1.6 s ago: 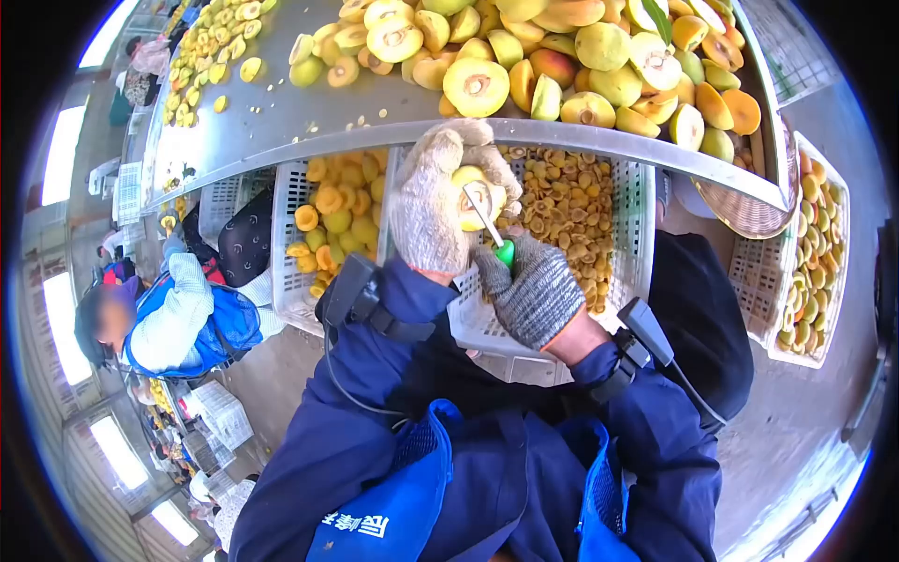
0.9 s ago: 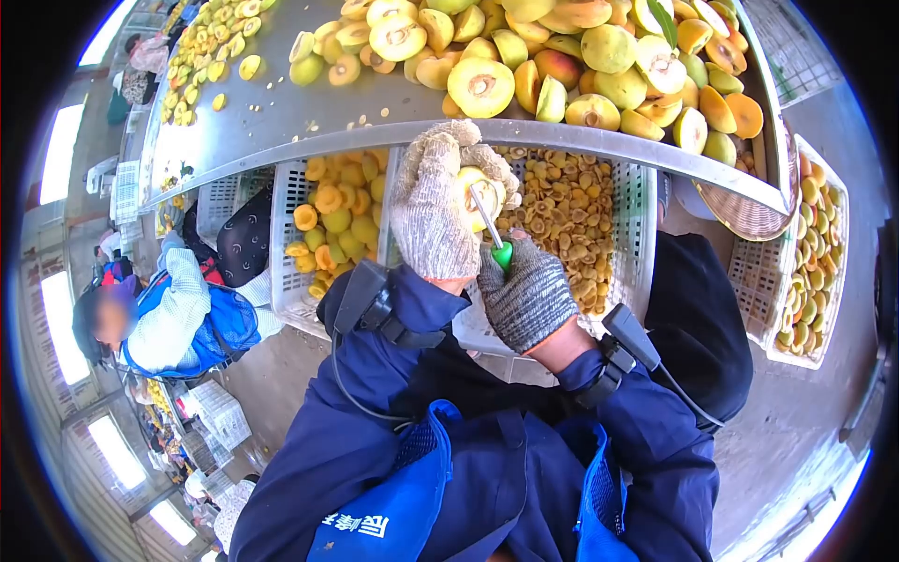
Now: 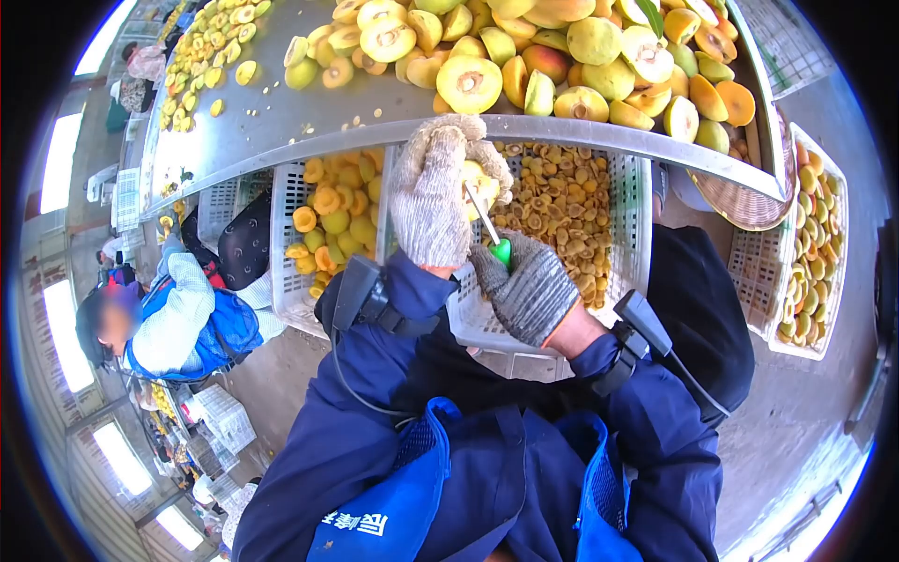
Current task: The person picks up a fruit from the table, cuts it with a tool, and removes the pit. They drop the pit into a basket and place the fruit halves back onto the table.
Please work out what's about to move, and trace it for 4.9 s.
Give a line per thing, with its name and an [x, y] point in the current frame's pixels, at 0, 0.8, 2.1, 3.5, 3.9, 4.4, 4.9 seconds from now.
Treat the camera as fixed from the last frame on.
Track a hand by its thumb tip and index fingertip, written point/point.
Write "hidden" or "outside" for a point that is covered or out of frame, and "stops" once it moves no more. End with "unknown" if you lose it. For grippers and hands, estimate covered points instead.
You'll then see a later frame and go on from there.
green-handled pitting tool: [497, 243] [506, 247] [504, 252] [534, 231] [528, 235] [559, 212] [536, 231]
small yellow peach half: [337, 73] [337, 73] [337, 73] [373, 106] [488, 163] [514, 199] [502, 181]
left hand: [444, 137]/[470, 131] [487, 148]/[511, 176] [480, 142]/[510, 165] [368, 92]/[396, 81] [448, 140]/[510, 123] [533, 233]/[546, 186] [461, 124]/[535, 158]
right hand: [478, 279]/[466, 255] [499, 310]/[480, 265] [474, 302]/[488, 306] [497, 253]/[508, 252] [497, 252]/[520, 242] [527, 207]/[524, 235] [509, 244]/[544, 240]

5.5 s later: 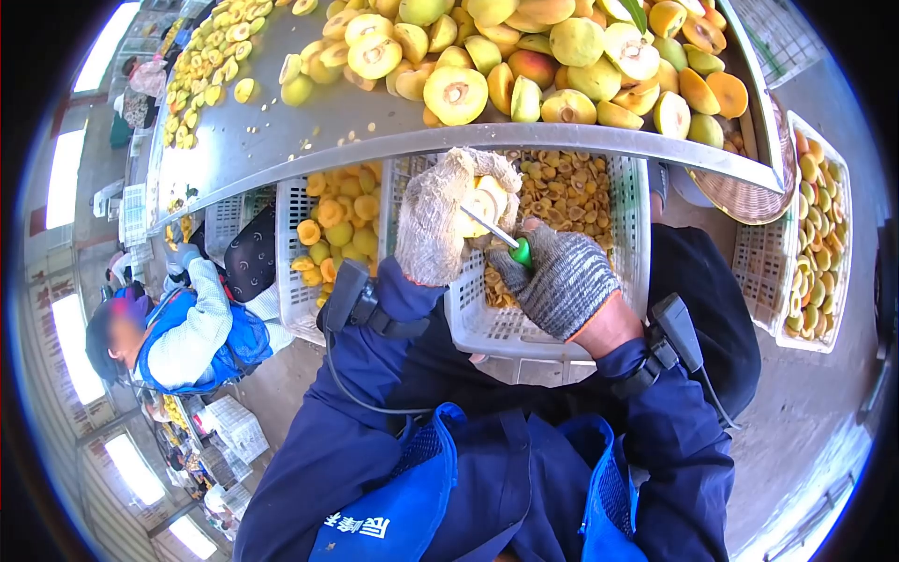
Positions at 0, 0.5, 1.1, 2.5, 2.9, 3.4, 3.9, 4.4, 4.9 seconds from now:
green-handled pitting tool: [515, 246] [518, 246] [514, 248] [518, 241] [514, 241] [520, 246] [535, 296] [526, 265] [513, 239]
small yellow peach half: [482, 205] [492, 205] [485, 210] [498, 190] [493, 186] [499, 187] [456, 185] hidden hidden
yellow-green peach half: [296, 90] [296, 90] [296, 90] [296, 90] [296, 90] [296, 90] [296, 90] [314, 112] [347, 154]
left hand: [437, 164]/[481, 172] [473, 152]/[516, 180] [493, 168]/[500, 185] [483, 138]/[520, 168] [469, 141]/[510, 166] [475, 132]/[523, 169] [450, 152]/[474, 166] [320, 80]/[291, 78] [307, 127]/[376, 105]
right hand: [497, 258]/[526, 250] [499, 257]/[522, 252] [493, 259]/[514, 259] [501, 251]/[505, 295] [499, 259]/[512, 303] [498, 265]/[513, 301] [521, 286]/[521, 312] [510, 262]/[511, 297] [491, 253]/[494, 267]

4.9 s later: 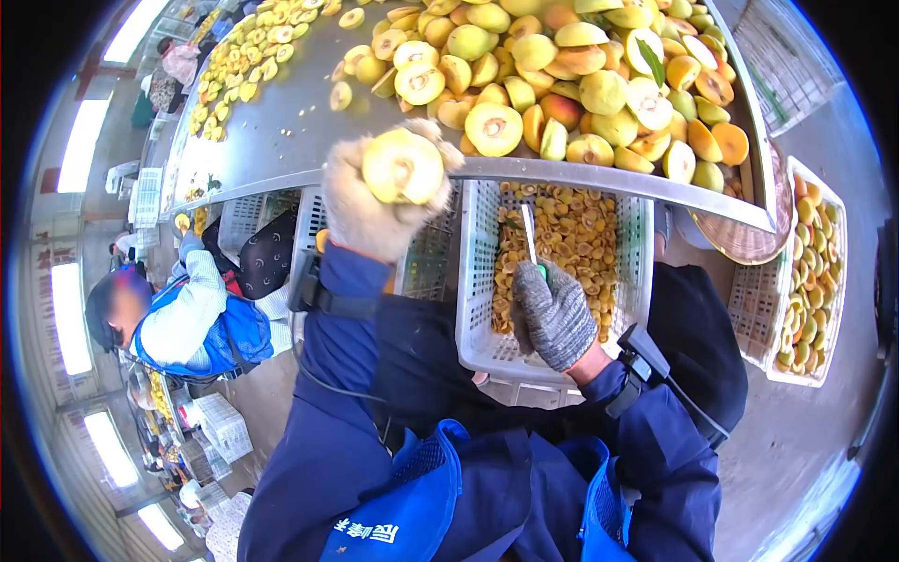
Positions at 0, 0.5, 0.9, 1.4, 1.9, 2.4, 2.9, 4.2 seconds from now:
green-handled pitting tool: [535, 261] [540, 258] [547, 253] [606, 228] [578, 245] [544, 267] [538, 266] [534, 268]
yellow-green peach half: [403, 167] [514, 203] [517, 209] [537, 228] [537, 225] [503, 216] [505, 233] [508, 233]
left hand: [370, 137]/[433, 128] [472, 167]/[526, 160] [510, 221]/[539, 172] [523, 230]/[557, 206] [557, 247]/[564, 210] [485, 167]/[544, 193] [494, 183]/[546, 217] [497, 192]/[530, 212]
right hand: [516, 271]/[515, 286] [515, 268]/[526, 266] [524, 262]/[519, 273] [579, 228]/[566, 243] [543, 249]/[545, 251] [529, 272]/[554, 271] [525, 276]/[551, 266] [519, 278]/[528, 278]

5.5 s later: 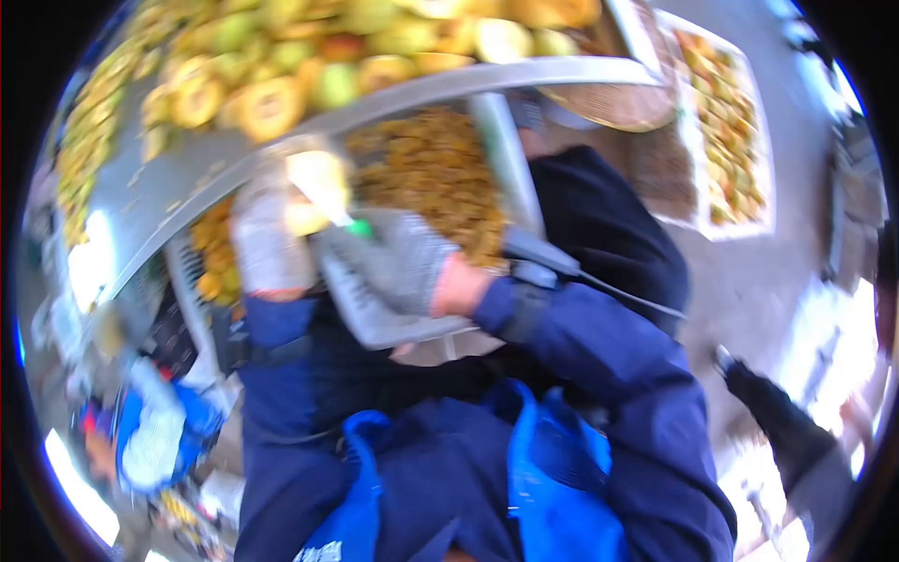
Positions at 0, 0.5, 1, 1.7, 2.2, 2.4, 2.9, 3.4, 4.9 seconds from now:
green-handled pitting tool: [351, 225] [343, 245] [367, 242] [359, 210] [371, 254] [370, 252] [382, 255] [383, 272] [429, 222]
yellow-green peach half: [316, 190] [322, 199] [334, 195] [330, 162] [334, 206] [339, 207] [352, 218] [312, 191] hidden
left hand: [288, 154]/[317, 149] [299, 171]/[309, 148] [303, 163]/[326, 152] [308, 147]/[330, 135] [313, 172]/[343, 176] [315, 164]/[345, 170] [355, 190]/[366, 180] [269, 175]/[310, 156] [158, 315]/[147, 302]
right hand: [328, 240]/[336, 246] [331, 284]/[334, 284] [369, 324]/[335, 285] [348, 235]/[369, 269] [370, 299]/[348, 282] [372, 302]/[340, 277] [382, 307]/[367, 288] [359, 281]/[368, 279] [392, 240]/[406, 266]

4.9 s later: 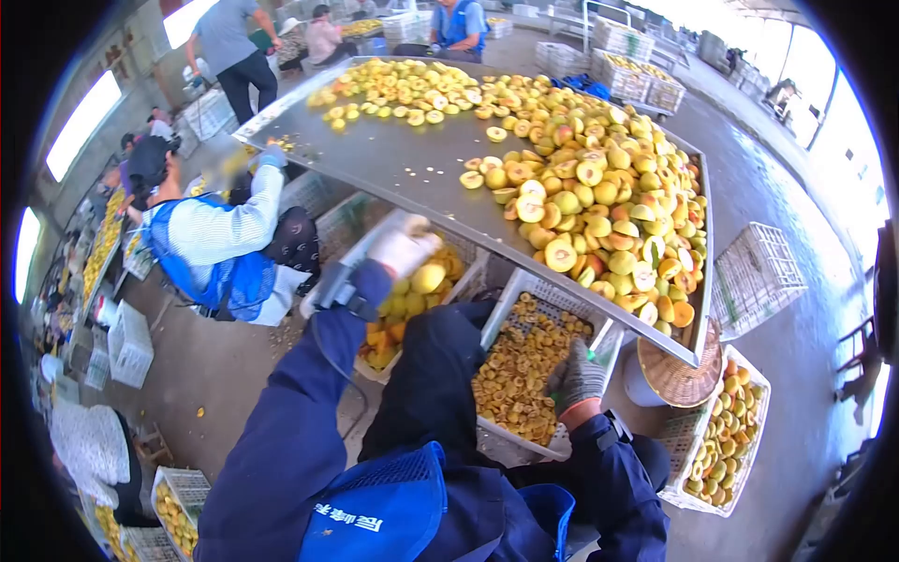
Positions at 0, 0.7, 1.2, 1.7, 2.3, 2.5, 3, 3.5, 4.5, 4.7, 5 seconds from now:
green-handled pitting tool: [596, 346] [583, 315] [594, 304] [595, 298] [583, 302] [563, 329] [576, 319] [566, 321] [578, 310] stops
large peach half with reddish pit: [559, 254] [559, 254] [565, 294] [557, 276] [572, 288] [565, 298] [566, 295] [559, 296] [559, 304] [553, 308] [567, 299]
pale yellow peach half: [530, 208] [537, 216] [571, 261] [565, 267] stops
left hand: [438, 241]/[430, 228] [542, 211]/[535, 207] [577, 266]/[578, 254] [572, 248]/[581, 262] [567, 294]/[582, 281] [567, 296]/[576, 281] [578, 258]/[591, 267] [567, 281]/[568, 283] [575, 276]/[579, 285] [563, 292]/[574, 285] [589, 274]/[591, 281]
right hand: [578, 341]/[568, 357] [568, 308]/[562, 324] [580, 295]/[572, 305] [580, 291]/[574, 302] [573, 303]/[581, 293] [555, 329]/[562, 323] [566, 321]/[578, 321] [556, 320]/[568, 323] [577, 312]/[569, 339] [573, 314]/[569, 341] [571, 318]/[566, 341]

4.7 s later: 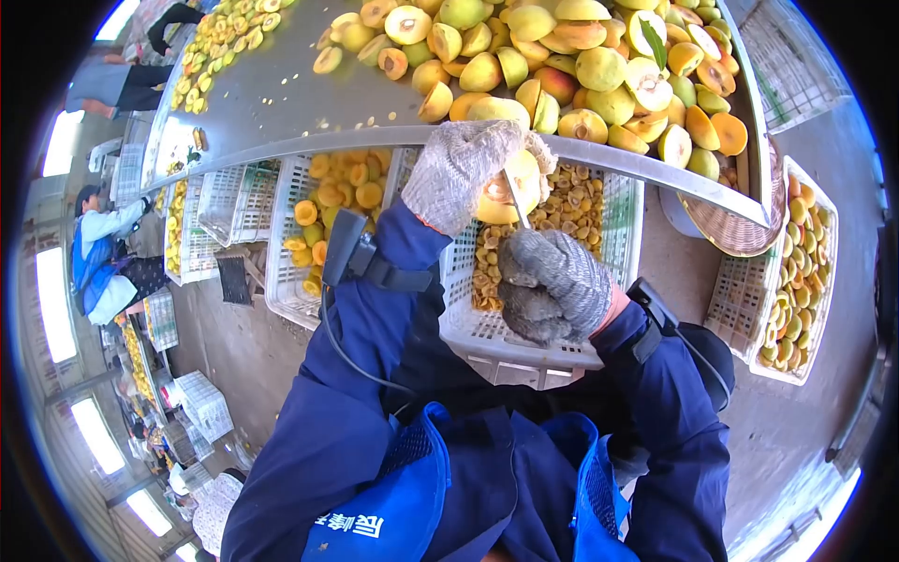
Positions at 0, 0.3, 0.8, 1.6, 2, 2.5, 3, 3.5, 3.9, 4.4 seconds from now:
green-handled pitting tool: [524, 221] [519, 224] [550, 263] [541, 254] [521, 221] [509, 226] [502, 227] [535, 262] [548, 239] [559, 242]
large peach half with reddish pit: [507, 187] [517, 178] [455, 174] hidden hidden hidden hidden hidden hidden hidden
yellow peach half with pink center: hidden hidden hidden [371, 83] [483, 153] [489, 169] [503, 177] [436, 155] [384, 139] hidden
left hand: [503, 170]/[519, 146] [523, 137]/[540, 141] [455, 155]/[452, 134] [376, 65]/[392, 56] [443, 102]/[504, 117] [463, 137]/[498, 139] [488, 126]/[511, 180] [405, 118]/[454, 126] [387, 124]/[408, 104] [367, 152]/[356, 132]
right hand: [520, 232]/[530, 283] [516, 245]/[522, 290] [543, 263]/[536, 305] [520, 251]/[523, 288] [494, 232]/[517, 230] [488, 232]/[501, 229] [493, 244]/[514, 294] [522, 260]/[518, 297] [523, 238]/[521, 275] [535, 238]/[529, 275]

